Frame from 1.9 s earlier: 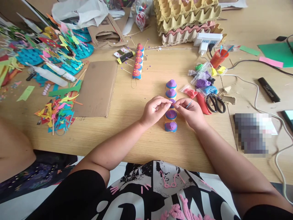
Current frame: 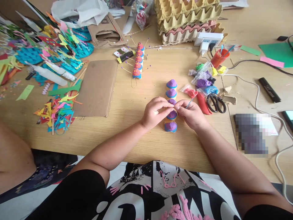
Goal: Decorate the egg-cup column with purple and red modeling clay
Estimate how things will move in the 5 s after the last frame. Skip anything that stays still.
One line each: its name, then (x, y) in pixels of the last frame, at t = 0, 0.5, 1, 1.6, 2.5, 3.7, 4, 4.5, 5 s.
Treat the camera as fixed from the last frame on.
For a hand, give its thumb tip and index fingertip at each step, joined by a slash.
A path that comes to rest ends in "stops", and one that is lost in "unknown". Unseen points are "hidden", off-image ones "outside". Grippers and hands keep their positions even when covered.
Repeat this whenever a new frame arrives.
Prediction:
left hand: (173, 108)/(173, 108) (173, 107)/(173, 108) (174, 109)/(172, 106) (172, 108)/(173, 108) (171, 105)/(170, 98) (174, 109)/(173, 107) (173, 107)/(173, 108) (172, 106)/(172, 107) (172, 105)/(171, 105)
right hand: (175, 106)/(176, 109) (176, 105)/(175, 107) (175, 104)/(176, 106) (174, 106)/(173, 108) (180, 101)/(180, 104) (174, 104)/(176, 112) (175, 103)/(175, 112) (174, 104)/(175, 106) (173, 106)/(174, 107)

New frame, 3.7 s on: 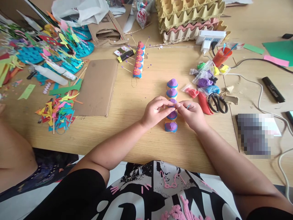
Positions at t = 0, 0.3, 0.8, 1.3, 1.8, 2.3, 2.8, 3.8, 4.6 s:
teal clay sculpting tool: (189, 107) (188, 107) (191, 104) (190, 104) (190, 104) (189, 104) (189, 103) (184, 104) (183, 104)
left hand: (175, 109)/(174, 106) (174, 107)/(174, 108) (173, 106)/(173, 107) (173, 105)/(172, 105) (173, 105)/(173, 105) (173, 105)/(172, 106) (173, 105)/(172, 106) (168, 105)/(168, 104) (168, 104)/(167, 104)
right hand: (175, 103)/(176, 112) (175, 102)/(176, 111) (175, 104)/(175, 106) (173, 105)/(175, 107) (174, 104)/(175, 106) (174, 104)/(174, 106) (174, 105)/(175, 106) (173, 105)/(175, 108) (173, 106)/(175, 109)

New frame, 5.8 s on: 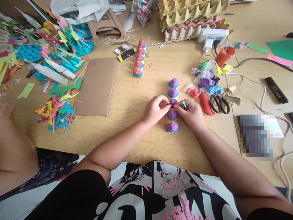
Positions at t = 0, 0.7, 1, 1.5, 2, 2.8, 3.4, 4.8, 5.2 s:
left hand: (169, 104)/(167, 105) (169, 104)/(167, 105) (169, 105)/(167, 105) (170, 104)/(168, 105) (170, 105)/(168, 105) (169, 105)/(168, 104) (169, 105)/(168, 105) (168, 105)/(172, 100) (168, 105)/(172, 100)
right hand: (174, 106)/(176, 109) (174, 106)/(176, 109) (174, 106)/(176, 109) (174, 106)/(176, 109) (174, 106)/(175, 109) (173, 107)/(174, 109) (174, 107)/(175, 109) (174, 107)/(177, 99) (175, 106)/(176, 100)

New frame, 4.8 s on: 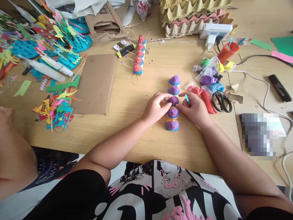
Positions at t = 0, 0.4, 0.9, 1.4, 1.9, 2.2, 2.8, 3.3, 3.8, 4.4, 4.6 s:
teal clay sculpting tool: (187, 100) (187, 99) (187, 98) (187, 98) (186, 99) (185, 100) (185, 100) (203, 96) (198, 92) (194, 89) (191, 89)
left hand: (169, 103)/(173, 98) (169, 103)/(173, 98) (169, 103)/(173, 98) (169, 104)/(173, 98) (169, 104)/(173, 98) (169, 103)/(173, 98) (170, 102)/(173, 98) (173, 105)/(171, 102) (177, 129)/(185, 109) (164, 94)/(158, 85) (163, 94)/(158, 85)
right hand: (175, 105)/(178, 97) (176, 104)/(177, 98) (175, 103)/(177, 99) (176, 103)/(177, 99) (172, 104)/(177, 98) (173, 104)/(175, 98) (173, 103)/(175, 98) (195, 88)/(189, 97) (215, 83)/(202, 94) (190, 91)/(193, 91) (191, 89)/(192, 90)

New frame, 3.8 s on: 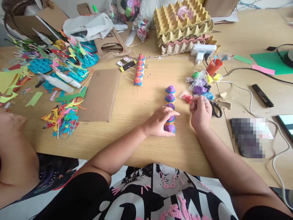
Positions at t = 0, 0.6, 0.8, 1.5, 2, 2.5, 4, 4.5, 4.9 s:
teal clay sculpting tool: (190, 101) (187, 98) (185, 98) (188, 114) (188, 117) (189, 116) (184, 124) (193, 115) (189, 113)
small clear bag of red clay: (187, 97) (185, 96) (186, 96) (179, 113) (177, 116) (177, 117) (176, 117) (176, 116) (176, 114)
left hand: (174, 134)/(179, 115) (161, 103)/(156, 95) (160, 102)/(155, 95) (170, 114)/(170, 111) (171, 115)/(168, 114) (171, 115)/(169, 116) (176, 122)/(174, 114) (172, 117)/(173, 116) (173, 117)/(172, 112)
right hand: (202, 93)/(193, 102) (184, 99)/(186, 99) (184, 98)/(186, 99) (173, 116)/(185, 118) (174, 119)/(183, 121) (174, 120)/(184, 121) (173, 122)/(183, 123) (179, 114)/(187, 119) (176, 118)/(174, 120)

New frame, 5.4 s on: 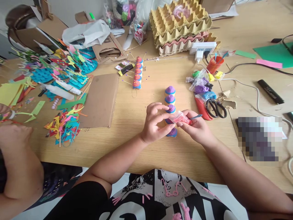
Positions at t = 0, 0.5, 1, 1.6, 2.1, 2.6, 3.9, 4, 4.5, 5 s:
teal clay sculpting tool: (196, 117) (192, 121) (194, 118) (190, 116) (191, 118) (189, 120) (194, 122) (196, 122) (196, 126) (200, 110)
small clear bag of red clay: (181, 119) (180, 120) (179, 119) (179, 124) (178, 124) (178, 124) (180, 124) (180, 126) (182, 129) (190, 112)
left hand: (174, 123)/(173, 118) (174, 121)/(172, 119) (171, 119)/(173, 118) (175, 127)/(176, 122) (175, 123)/(175, 121) (175, 123)/(174, 122) (179, 126)/(173, 130) (180, 128)/(174, 132) (179, 128)/(173, 132) (166, 110)/(168, 110)
right hand: (176, 123)/(178, 120) (176, 123)/(176, 121) (179, 120)/(178, 126) (177, 120)/(182, 130) (177, 119)/(181, 130) (176, 120)/(181, 130) (177, 122)/(177, 125) (177, 122)/(178, 125) (179, 121)/(177, 129) (190, 105)/(189, 110)

